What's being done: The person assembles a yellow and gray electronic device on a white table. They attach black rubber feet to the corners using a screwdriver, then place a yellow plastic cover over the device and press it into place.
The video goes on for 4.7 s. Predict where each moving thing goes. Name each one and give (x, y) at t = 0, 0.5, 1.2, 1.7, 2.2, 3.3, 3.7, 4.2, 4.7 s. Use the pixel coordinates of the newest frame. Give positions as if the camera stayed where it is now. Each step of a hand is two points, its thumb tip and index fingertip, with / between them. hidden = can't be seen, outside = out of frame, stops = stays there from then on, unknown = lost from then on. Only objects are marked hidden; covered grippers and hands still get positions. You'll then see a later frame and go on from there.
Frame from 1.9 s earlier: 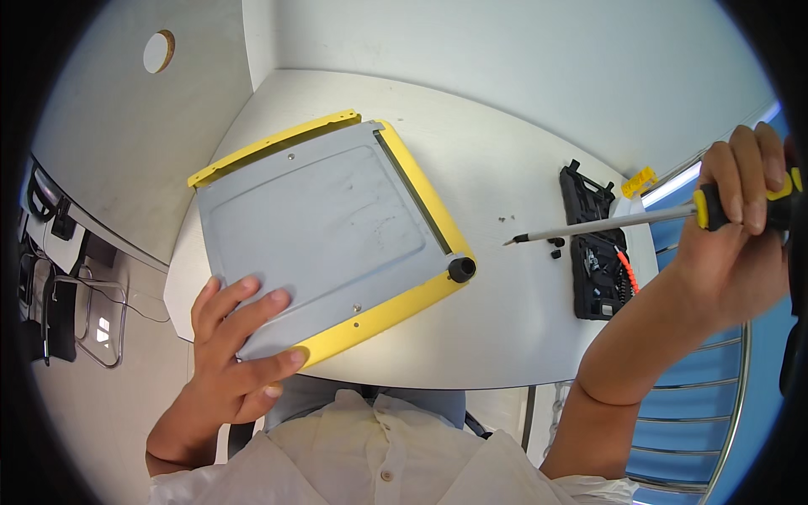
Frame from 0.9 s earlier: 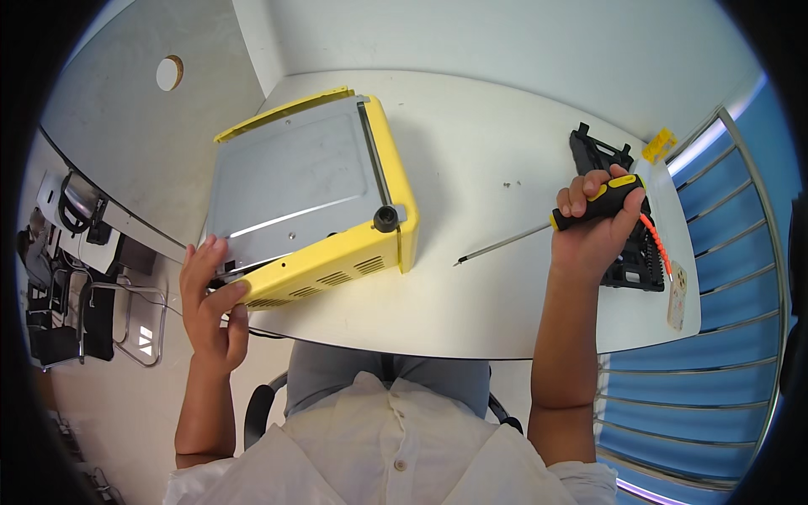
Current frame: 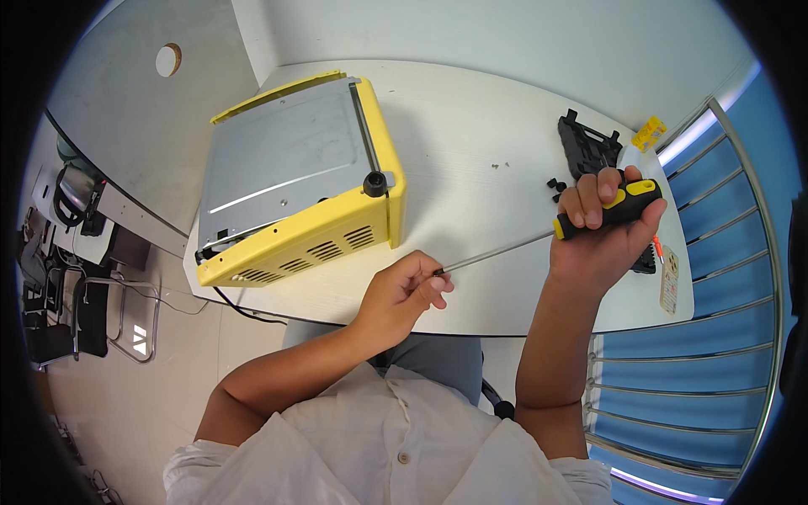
black and yellow screwdriver: (563, 229) (574, 256) (565, 289) (453, 193) (453, 197) (457, 203) (452, 202) (452, 202) (441, 201)
small metal screw: (436, 271) (434, 294) (431, 279) hidden hidden hidden hidden hidden hidden
left hand: (441, 283)/(444, 273) (434, 301)/(432, 298) (409, 326)/(408, 293) (247, 316)/(206, 205) (259, 284)/(240, 197) (258, 282)/(228, 259) (254, 281)/(223, 235) (252, 252)/(232, 221) (304, 241)/(302, 179)
right hand: (663, 205)/(634, 170) (682, 242)/(655, 197) (672, 351)/(673, 246) (401, 237)/(422, 153) (409, 231)/(419, 160) (409, 238)/(427, 167) (405, 237)/(421, 167) (404, 237)/(420, 170) (400, 218)/(411, 170)

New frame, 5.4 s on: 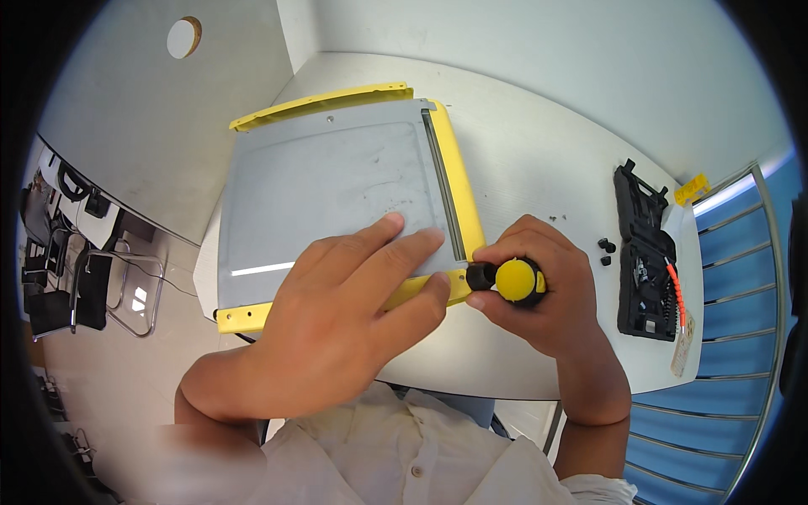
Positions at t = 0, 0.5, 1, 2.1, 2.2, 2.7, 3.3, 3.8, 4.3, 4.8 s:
yellow and gray appliance: (347, 208) (348, 201) (358, 202) (352, 195) (353, 194) (356, 194) (354, 194) (353, 198) (346, 203) (349, 208)
black and yellow screwdriver: (523, 283) (567, 269) (520, 250) (550, 302) (549, 312) (539, 323) (533, 325) (527, 334) (547, 289) (537, 322)
black rubber foot: (480, 275) (519, 261) hidden (498, 275) (498, 280) (494, 284) (489, 285) (486, 295) (489, 262) (486, 289)
left hand: (400, 310)/(425, 286) (409, 310)/(431, 280) (408, 312)/(426, 274) (417, 324)/(425, 285) (420, 326)/(426, 283) (432, 327)/(450, 227) (464, 308)/(447, 226) (455, 314)/(447, 223) (444, 326)/(454, 222) (445, 330)/(453, 227)
right hand: (468, 301)/(482, 261) (506, 295)/(527, 250) (508, 262)/(513, 243) (495, 312)/(496, 272) (491, 318)/(494, 277) (484, 320)/(492, 280) (476, 316)/(488, 281) (472, 321)/(485, 285) (489, 303)/(493, 252) (480, 321)/(488, 277)

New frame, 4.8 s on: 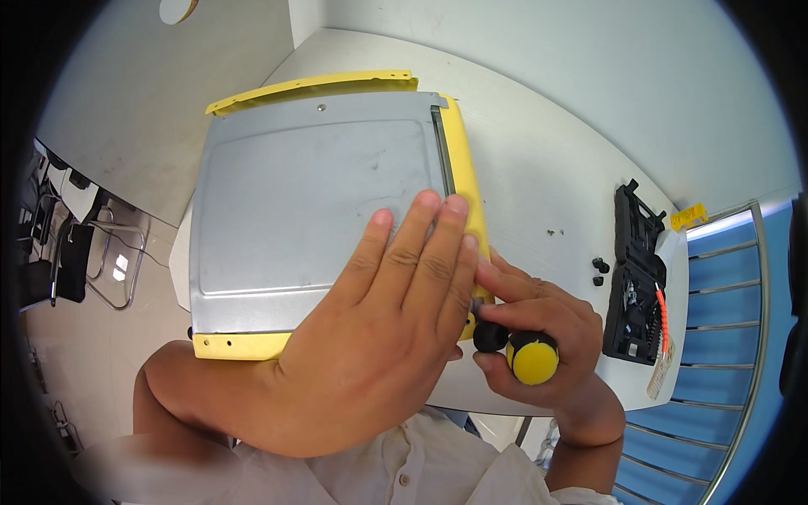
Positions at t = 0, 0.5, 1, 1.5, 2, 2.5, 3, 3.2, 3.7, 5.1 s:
yellow and gray appliance: (337, 215) (331, 214) (323, 225) (337, 231) (329, 219) stops
black and yellow screwdriver: (533, 359) (523, 338) (499, 323) (711, 322) (743, 329) (713, 319) (707, 333) (722, 320) (741, 280) (775, 313)
black rubber foot: (490, 336) (479, 318) (461, 316) (458, 316) (468, 323) (468, 320) (468, 317) (472, 316) (471, 310) (466, 295)
small metal screw: hidden hidden hidden (611, 330) (495, 327) (471, 329) (472, 336) (474, 342) hidden hidden
left hand: (432, 352)/(453, 245) (445, 360)/(455, 237) (465, 382)/(470, 216) (451, 360)/(466, 223) (446, 349)/(456, 252) unknown
right hand: (471, 349)/(487, 307) (471, 336)/(486, 298) (460, 334)/(473, 290) (706, 300)/(747, 196) unknown

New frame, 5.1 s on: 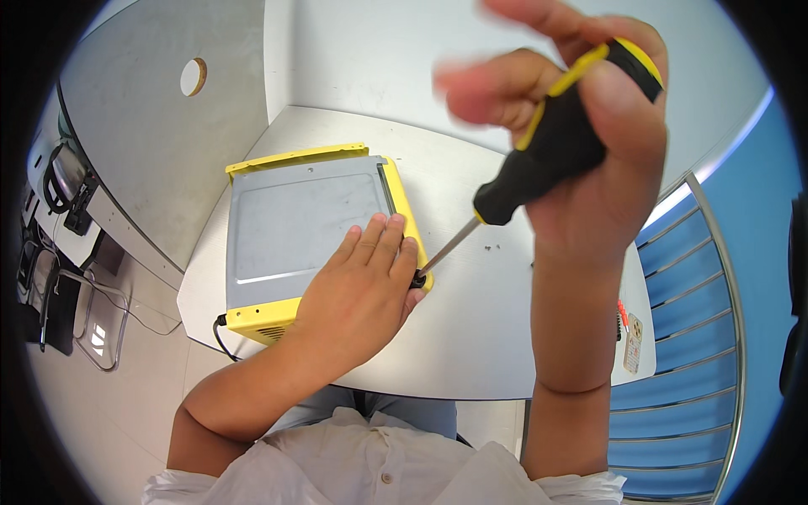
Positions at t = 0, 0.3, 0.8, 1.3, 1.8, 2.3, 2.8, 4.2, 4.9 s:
black and yellow screwdriver: (524, 177) (512, 169) (480, 153) (468, 156) (555, 131) (509, 173) (507, 130) (524, 133) (522, 179)
right hand: (584, 80)/(543, 17) (602, 99)/(563, 28) (540, 65)/(518, 8) outside (616, 59)/outside (567, 61)/(564, 16) (545, 85)/(546, 20) (534, 31)/outside (552, 64)/outside

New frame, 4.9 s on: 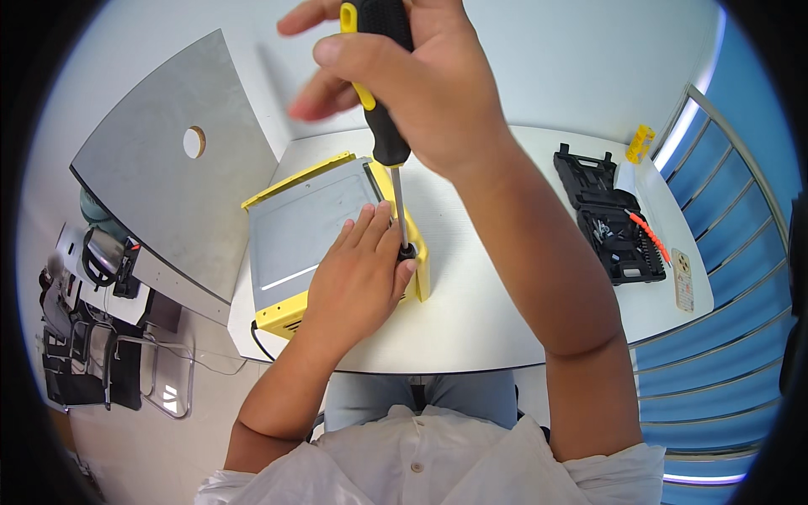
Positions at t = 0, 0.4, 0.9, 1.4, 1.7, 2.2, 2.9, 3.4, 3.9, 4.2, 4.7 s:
black and yellow screwdriver: (386, 124) (382, 112) (395, 118) (393, 119) (357, 124) (331, 107) (391, 120) (358, 122) (408, 78) (398, 119) (368, 121)
left hand: (404, 258)/(399, 225) (406, 263)/(392, 229) (409, 263)/(392, 228) (417, 265)/(398, 228) (413, 259)/(394, 222) (421, 268)/(394, 237) (421, 266)/(396, 219) (418, 271)/(393, 221) (421, 283)/(398, 230) (418, 276)/(396, 223) (415, 276)/(398, 220)
right hand: (334, 40)/outside (362, 11)/outside (313, 6)/(313, 13) (352, 8)/(334, 3) (316, 34)/(279, 16) (261, 100)/(257, 48) outside (352, 34)/outside (360, 44)/outside (392, 1)/outside (285, 55)/(298, 11)

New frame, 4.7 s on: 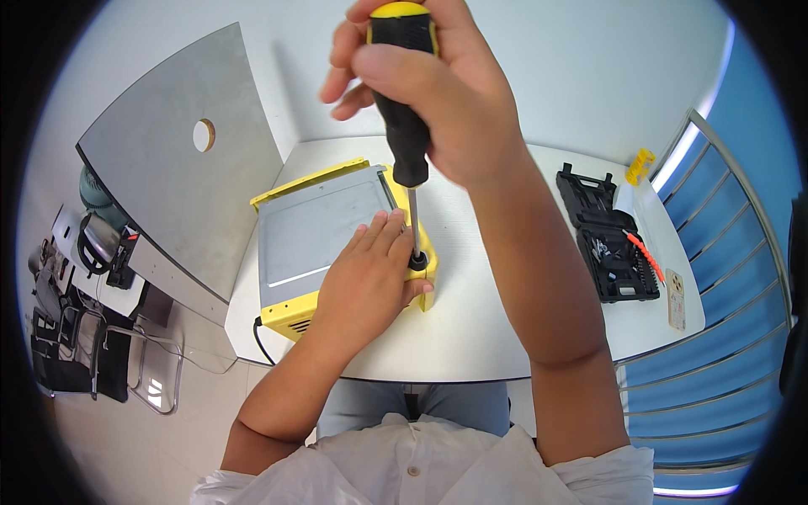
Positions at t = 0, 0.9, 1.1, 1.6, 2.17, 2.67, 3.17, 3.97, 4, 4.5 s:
black and yellow screwdriver: (408, 133) (385, 113) (402, 131) (415, 118) (373, 120) (418, 139) (416, 132) (443, 104) (438, 104) (425, 137)
left hand: (422, 286)/(408, 231) (418, 294)/(401, 242) (424, 285)/(406, 231) (421, 290)/(400, 238) (422, 293)/(399, 247) (426, 287)/(406, 237) stops
right hand: (337, 55)/(345, 12) (312, 72)/(321, 30) (341, 49)/(343, 32) (353, 43)/(355, 21) (299, 48)/(310, 36) (386, 9)/(366, 10) (392, 40)/outside (381, 50)/outside (373, 54)/outside (384, 32)/(395, 4)

